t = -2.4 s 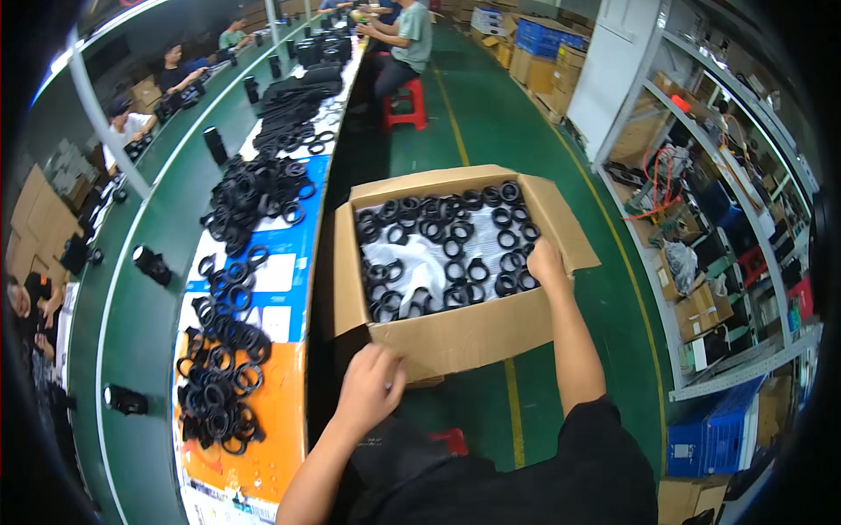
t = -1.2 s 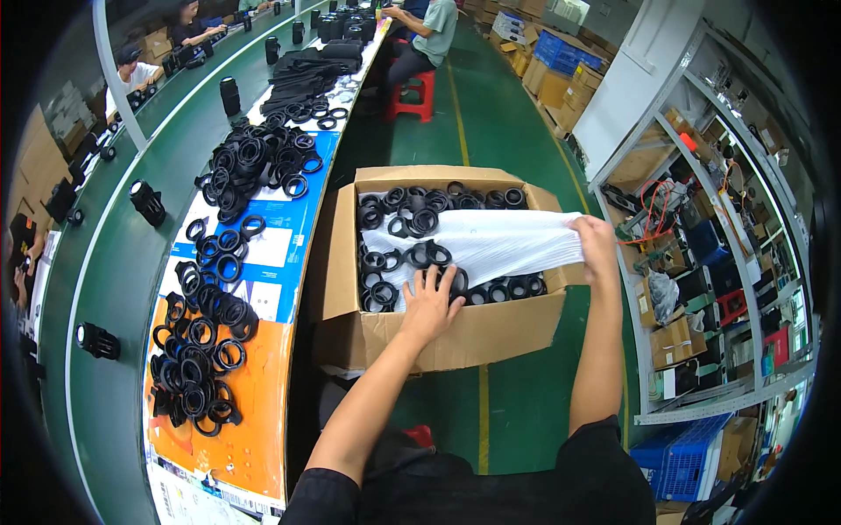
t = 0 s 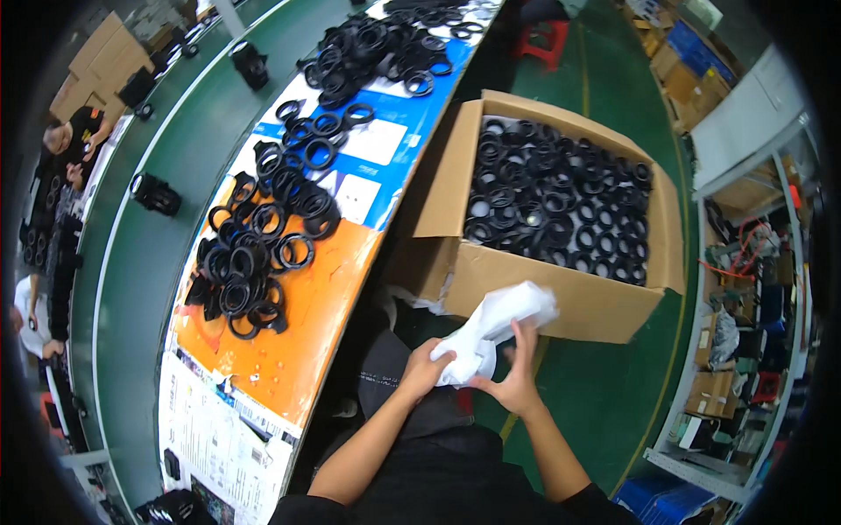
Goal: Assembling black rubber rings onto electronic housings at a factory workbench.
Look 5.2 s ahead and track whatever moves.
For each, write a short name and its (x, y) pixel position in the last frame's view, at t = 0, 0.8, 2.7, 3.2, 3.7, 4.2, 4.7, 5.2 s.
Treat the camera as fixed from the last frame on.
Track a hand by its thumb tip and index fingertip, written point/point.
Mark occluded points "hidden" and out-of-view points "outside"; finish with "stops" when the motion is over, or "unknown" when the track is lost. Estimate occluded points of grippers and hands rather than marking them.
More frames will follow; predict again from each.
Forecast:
large white foam sheet: (489, 331) (454, 300) hidden hidden hidden hidden hidden hidden
small white foam sheet: hidden hidden hidden hidden (587, 244) (589, 239) (592, 234) (594, 228)
left hand: (457, 356)/(458, 350) (423, 291)/(421, 293) (527, 222)/(511, 205) (527, 198)/(518, 204) (529, 211)/(523, 212) (531, 226)/(518, 215) (525, 242)/(521, 225) (543, 263)/(546, 214)
right hand: (472, 375)/(516, 320) (452, 297)/(463, 289) (546, 220)/(567, 210) (525, 213)/(540, 196) (535, 229)/(548, 194) (587, 263)/(583, 242) (604, 254)/(604, 238) (617, 213)/(614, 209)

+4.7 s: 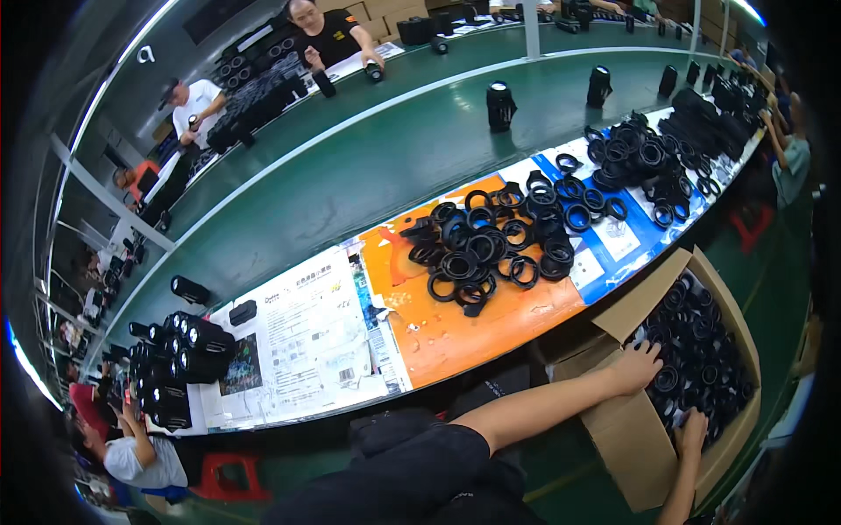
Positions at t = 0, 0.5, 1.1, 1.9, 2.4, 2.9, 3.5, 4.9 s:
small white foam sheet: (688, 402) (693, 398) (724, 381) (680, 474) (522, 417) (560, 367) hidden hidden
left hand: (644, 377)/(651, 363) (646, 400)/(673, 366) (679, 388)/(702, 356) (657, 396)/(663, 406) (531, 416)/(531, 400) (501, 325)/(505, 321) (486, 330)/(490, 326) (487, 283)/(478, 271)
right hand: (679, 428)/(688, 415) (713, 398)/(713, 394) (738, 367)/(734, 367) (711, 463)/(712, 440) (520, 430)/(530, 414) (562, 369)/(563, 365) (533, 355)/(545, 350) (529, 460)/(527, 460)

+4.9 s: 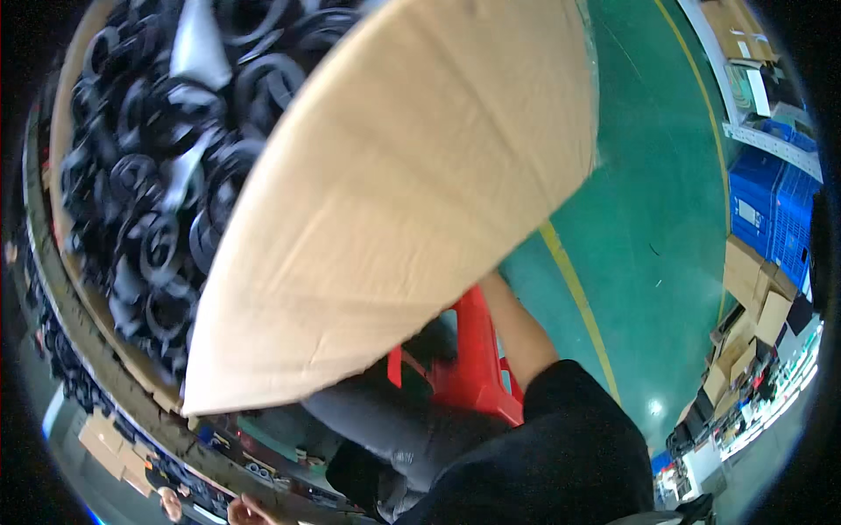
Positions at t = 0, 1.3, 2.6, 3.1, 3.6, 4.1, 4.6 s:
bunch of black rubber rings: hidden (106, 476) (74, 247) (95, 473) (173, 425) (181, 413) (181, 413)
bunch of black rubber rings: hidden hidden hidden hidden hidden (144, 467) (165, 293)
left hand: (236, 512)/(234, 510) (114, 468)/(85, 437) (44, 239)/(58, 216) unknown
right hand: (463, 240)/(465, 238) (106, 75)/(121, 45) (35, 185)/(60, 190) unknown

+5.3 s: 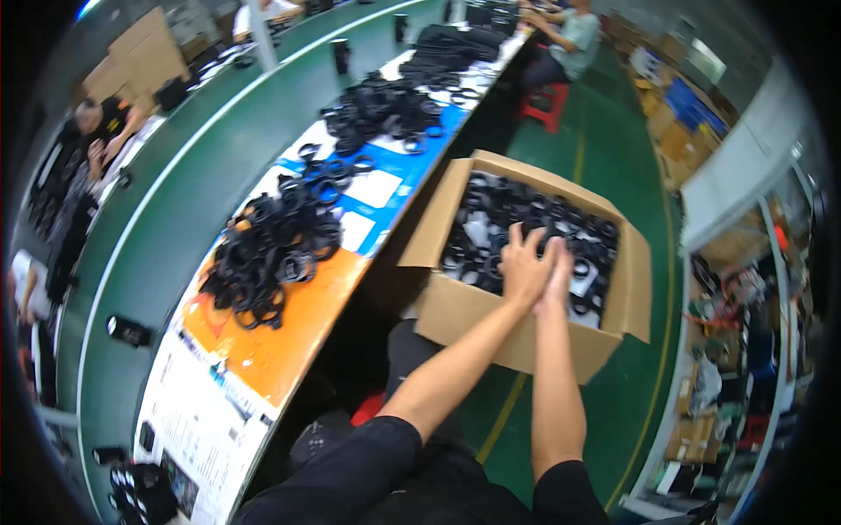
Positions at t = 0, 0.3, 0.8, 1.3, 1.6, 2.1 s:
bunch of black rubber rings: (539, 252) (464, 189) (325, 152) (294, 163) (283, 173) (283, 173)
left hand: (552, 240)/(538, 227) (484, 179)/(465, 162) (326, 121)/(315, 128) (277, 160)/(275, 156) (92, 388)/(59, 352) unknown
right hand: (556, 238)/(543, 235) (493, 175)/(482, 166) (329, 126)/(314, 141) (332, 140)/(341, 140) (343, 414)/(348, 418) (367, 402)/(364, 397)

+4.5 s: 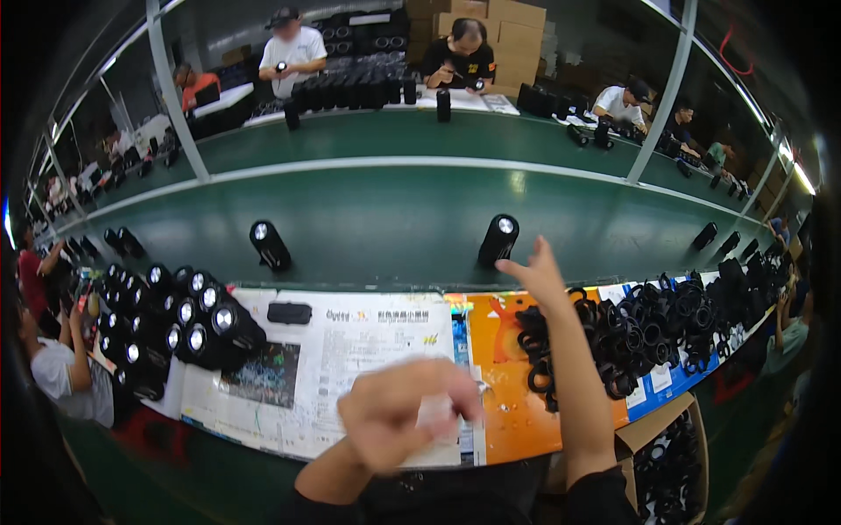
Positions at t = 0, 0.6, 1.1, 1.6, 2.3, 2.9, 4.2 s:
black cylindrical speaker housing: (498, 241) (396, 317) (396, 324) (399, 325) (406, 337) (412, 338) (407, 346)
black rubber ring: hidden hidden hidden hidden (512, 316) (474, 317) (432, 325)
left hand: (438, 403)/(448, 381) (401, 318)/(404, 291) (379, 328)/(393, 301) (375, 339)/(404, 311) (424, 353)/(423, 319) (410, 333)/(434, 307) (429, 338)/(440, 313)
right hand: (495, 263)/(534, 237) (407, 366)/(425, 319) (402, 375)/(422, 327) (408, 378)/(427, 332) (503, 320)/(512, 310) (487, 319)/(491, 309) (458, 341)/(426, 328)

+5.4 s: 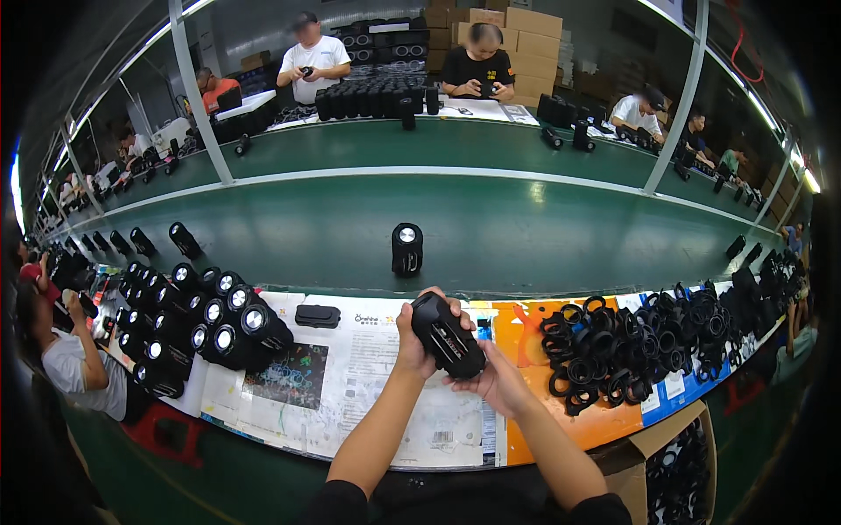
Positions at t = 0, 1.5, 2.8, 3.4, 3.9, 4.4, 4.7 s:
black cylindrical speaker housing: (447, 336) (425, 334) (421, 343) (446, 341) (459, 346) stops
black rubber ring: (467, 366) (452, 353) (444, 365) hidden hidden hidden hidden
black rubber ring: hidden hidden (552, 323) (514, 315) (510, 328) (470, 324) (469, 325)
left hand: (406, 300)/(442, 296) (405, 319)/(413, 299) (411, 324)/(416, 308) (448, 332)/(448, 308) (470, 342)/(469, 315) (483, 354)/(478, 319) (483, 352)/(475, 315)
right hand: (489, 335)/(467, 336) (434, 372)/(452, 323) (463, 359)/(466, 335) (524, 330)/(530, 323) (522, 339)/(517, 331) (495, 339)/(483, 333) (498, 341)/(463, 328)

